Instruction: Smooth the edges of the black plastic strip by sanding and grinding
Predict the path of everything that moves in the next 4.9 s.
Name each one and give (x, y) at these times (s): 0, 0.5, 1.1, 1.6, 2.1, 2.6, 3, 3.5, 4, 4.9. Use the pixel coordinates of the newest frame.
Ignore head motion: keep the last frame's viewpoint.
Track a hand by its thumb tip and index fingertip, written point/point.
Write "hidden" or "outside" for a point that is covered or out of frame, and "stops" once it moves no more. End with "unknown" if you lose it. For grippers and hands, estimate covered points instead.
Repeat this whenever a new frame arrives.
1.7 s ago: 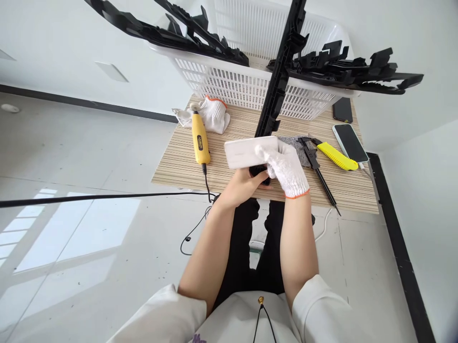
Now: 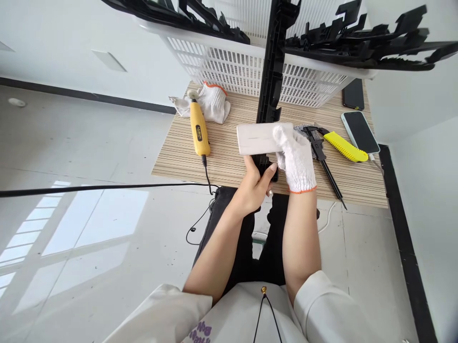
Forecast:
long black plastic strip: (273, 74) (281, 77) (276, 76) (270, 76) (270, 76) (278, 75) (277, 75) (285, 77) stops
white and grey sanding block: (263, 138) (258, 152) (259, 148) (267, 147) (271, 145) (268, 146) (268, 146) (261, 161) (261, 159) (261, 164)
left hand: (278, 165)/(270, 168) (279, 167)/(272, 179) (279, 166)/(275, 167) (288, 178)/(281, 170) (287, 176)/(280, 172) (286, 177)/(278, 172) (286, 175)/(279, 166) (286, 176)/(280, 173) (285, 175)/(280, 169) (286, 174)/(280, 169)
right hand: (267, 133)/(276, 148) (266, 141)/(273, 152) (270, 128)/(281, 148) (278, 131)/(286, 149) (273, 139)/(285, 152) (275, 133)/(281, 152) (277, 133)/(280, 150) (273, 134)/(276, 154) (275, 131)/(280, 152) (274, 132)/(281, 155)

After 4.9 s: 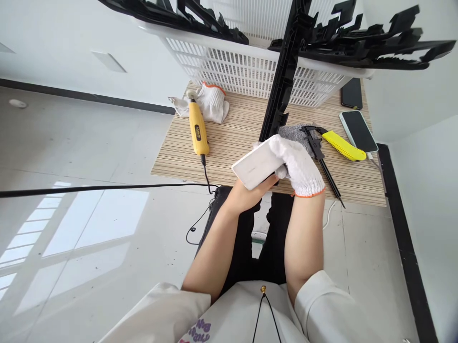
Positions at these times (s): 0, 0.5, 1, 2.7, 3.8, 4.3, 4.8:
long black plastic strip: (283, 74) (267, 74) (275, 74) (287, 74) (267, 71) (263, 71) (262, 71)
white and grey sanding block: (258, 163) (255, 162) (263, 143) (266, 156) (260, 177) (257, 167) (259, 161)
left hand: (284, 173)/(278, 168) (283, 171)/(276, 172) (282, 172)/(277, 168) (283, 181)/(271, 148) (273, 175)/(270, 157) (273, 171)/(268, 155) (275, 172)/(269, 156)
right hand: (271, 131)/(279, 153) (268, 132)/(279, 151) (270, 127)/(275, 149) (275, 145)/(280, 162) (266, 156)/(272, 166) (265, 152)/(266, 161) (267, 149)/(267, 162)

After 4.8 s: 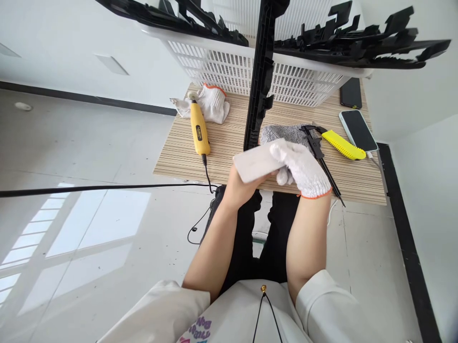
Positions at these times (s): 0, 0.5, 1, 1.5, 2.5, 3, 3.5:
long black plastic strip: (262, 72) (263, 74) (266, 75) (267, 75) (271, 76) (274, 77) (270, 78)
white and grey sanding block: (260, 160) (265, 154) (264, 163) (261, 175) (264, 176) stops
right hand: (267, 148)/(268, 161) (268, 147)/(268, 159) (268, 150)/(272, 166) (267, 152)/(270, 167) (265, 159)/(268, 170) unknown

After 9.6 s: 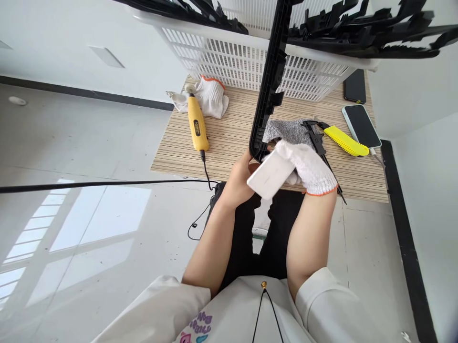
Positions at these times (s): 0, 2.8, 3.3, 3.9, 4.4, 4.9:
white and grey sanding block: hidden hidden hidden (272, 184) (272, 178) (275, 152)

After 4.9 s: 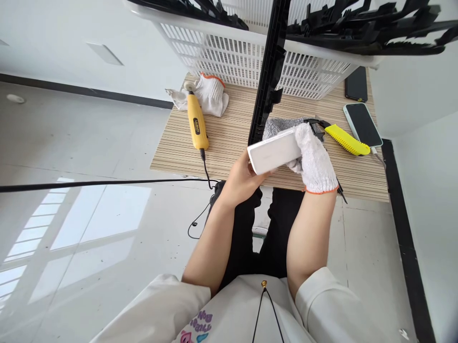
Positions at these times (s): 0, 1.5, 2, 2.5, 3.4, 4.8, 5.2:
white and grey sanding block: (276, 151) (257, 161) (268, 153) (273, 154) (262, 153) (267, 167) (270, 171)
left hand: (280, 171)/(269, 153) (275, 172)/(271, 159) (281, 172)/(274, 158) (278, 172)/(272, 151) (276, 180)/(268, 152) (280, 175)/(272, 149) (281, 176)/(272, 146)
right hand: (294, 122)/(285, 139) (264, 160)/(268, 157) (276, 155)/(279, 132) (279, 151)/(276, 122) (265, 162)/(262, 125) (270, 165)/(264, 130) (272, 165)/(265, 131)

